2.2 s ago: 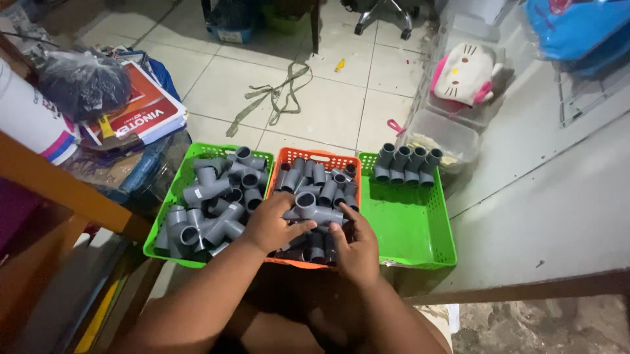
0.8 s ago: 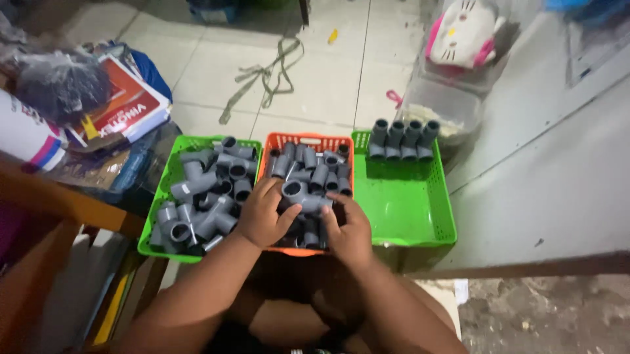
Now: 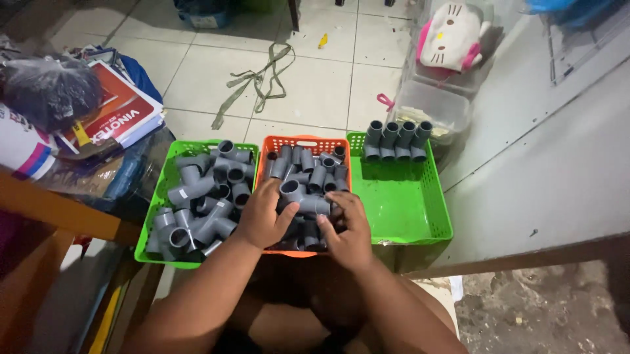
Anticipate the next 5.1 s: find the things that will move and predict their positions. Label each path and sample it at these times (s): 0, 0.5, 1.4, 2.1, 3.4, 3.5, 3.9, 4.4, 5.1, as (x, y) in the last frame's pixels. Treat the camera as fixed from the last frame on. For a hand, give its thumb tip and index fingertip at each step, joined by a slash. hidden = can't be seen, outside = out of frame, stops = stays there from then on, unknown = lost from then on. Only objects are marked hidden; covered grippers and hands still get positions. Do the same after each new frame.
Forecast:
right hand: (320, 217)/(326, 197) (327, 211)/(332, 192) (327, 211)/(329, 192) (328, 219)/(322, 208) (325, 218)/(327, 194) (326, 211)/(327, 194) (324, 210)/(325, 197) (334, 207)/(328, 195) (327, 222)/(333, 192)

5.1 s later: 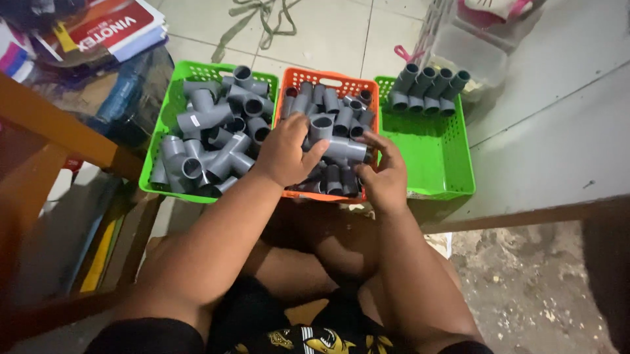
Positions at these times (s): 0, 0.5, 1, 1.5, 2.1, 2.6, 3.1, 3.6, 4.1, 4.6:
gray PVC tee fitting: (322, 139) (310, 126) (285, 111) (245, 108) (216, 147) (225, 143) stops
short gray PVC pipe: (357, 151) (360, 136) (363, 151) stops
gray PVC tee with pipe inserted: (403, 89) (403, 89) (403, 89) (403, 89) (403, 89) (403, 89) (403, 89) (412, 85) (400, 126) (401, 162)
left hand: (328, 145)/(309, 133) (313, 130)/(301, 119) (295, 121)/(274, 109) (237, 124)/(232, 97) (207, 150)/(209, 132) (293, 181)/(326, 131) (390, 199)/(393, 158) (390, 184)/(389, 179) (392, 190)/(385, 178) (384, 184)/(382, 178)
right hand: (353, 168)/(364, 135) (358, 152)/(374, 133) (356, 151)/(379, 125) (283, 149)/(305, 101) (219, 173)/(225, 127) (303, 175)/(311, 114) (402, 102)/(433, 77) (388, 95)/(394, 71) (400, 123)/(399, 118) (406, 148)/(401, 151)

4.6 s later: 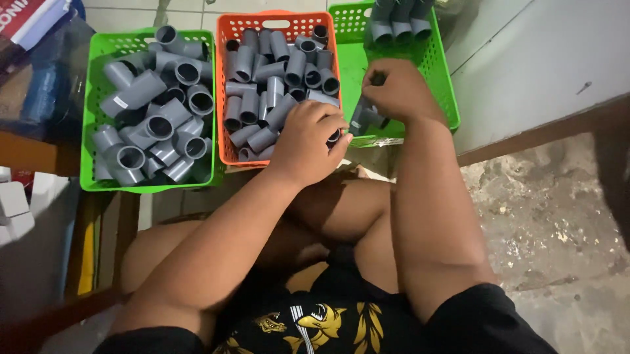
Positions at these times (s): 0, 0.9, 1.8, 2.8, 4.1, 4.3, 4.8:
gray PVC tee with pipe inserted: (368, 106) (367, 85) (286, 92) (270, 90) (284, 98) (289, 90) (290, 74)
left hand: (349, 136)/(345, 129) (332, 111)/(326, 82) (243, 79)/(246, 84) (229, 74)/(235, 82) (245, 88)/(250, 82) (266, 102)/(256, 76) (280, 71)/(266, 54)
right hand: (371, 88)/(365, 94) (393, 65)/(394, 56) (331, 85)/(331, 57) (307, 67)/(310, 84) (318, 84)/(314, 82) (329, 73)/(324, 94) (335, 68)/(325, 70)

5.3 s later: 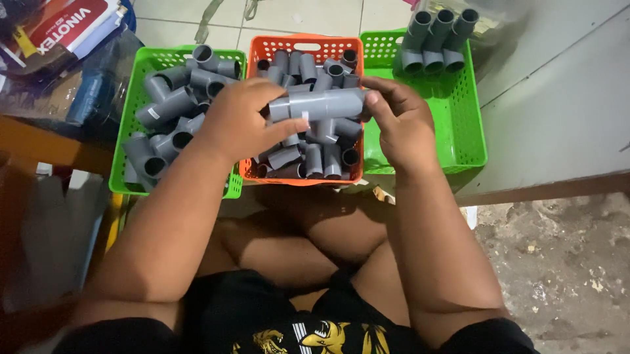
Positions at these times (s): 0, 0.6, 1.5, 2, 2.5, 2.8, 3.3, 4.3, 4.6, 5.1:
gray PVC tee with pipe inserted: (321, 105) (324, 132) (293, 122) (300, 124) (301, 126) (305, 118) (305, 117) (306, 118) (301, 123) (301, 126)
left hand: (305, 119)/(286, 102) (308, 145)/(310, 115) (244, 115)/(262, 111) (270, 131)/(267, 111) (273, 119)/(271, 114) (269, 114)/(271, 118) (275, 116)/(271, 115) (274, 124)/(268, 113) stops
right hand: (371, 93)/(367, 80) (365, 94)/(355, 88) (334, 121)/(327, 119) (340, 116)/(338, 130) (341, 122)/(339, 109) (334, 138)/(339, 116) (336, 136)/(343, 118) (340, 135)/(347, 104) (341, 122)/(342, 107) (347, 109)/(344, 106)

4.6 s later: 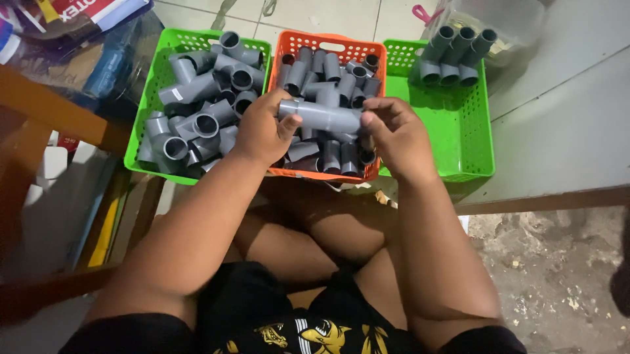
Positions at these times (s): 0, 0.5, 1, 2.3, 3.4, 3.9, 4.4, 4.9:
left hand: (302, 117)/(292, 106) (306, 116)/(295, 105) (309, 104)/(299, 97) (308, 111)/(297, 94) (305, 104)/(298, 96) (308, 107)/(297, 100) (309, 116)/(301, 101) (294, 99)/(291, 102)
right hand: (364, 119)/(366, 106) (372, 108)/(368, 105) (356, 131)/(373, 113) (358, 131)/(363, 107) (349, 137)/(359, 102) (355, 124)/(356, 123) (359, 118)/(356, 128) (348, 138)/(356, 109)

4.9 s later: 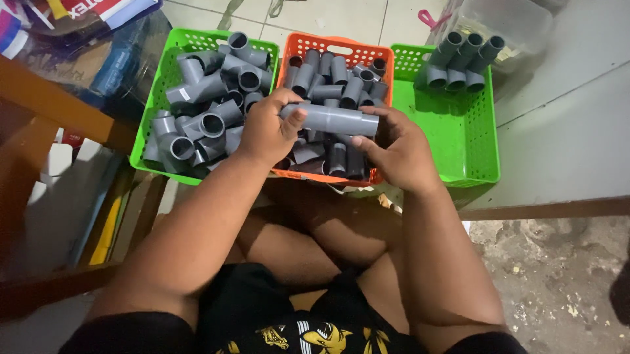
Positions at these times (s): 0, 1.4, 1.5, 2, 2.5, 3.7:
left hand: (303, 102)/(299, 105) (316, 113)/(303, 103) (314, 116)/(305, 103) (320, 122)/(304, 105) (325, 131)/(307, 109) (326, 127)/(305, 105)
right hand: (355, 142)/(364, 113) (354, 144)/(361, 110) (353, 142)/(360, 113) (355, 143)/(362, 108) (368, 121)/(367, 142) (360, 138)/(367, 107)

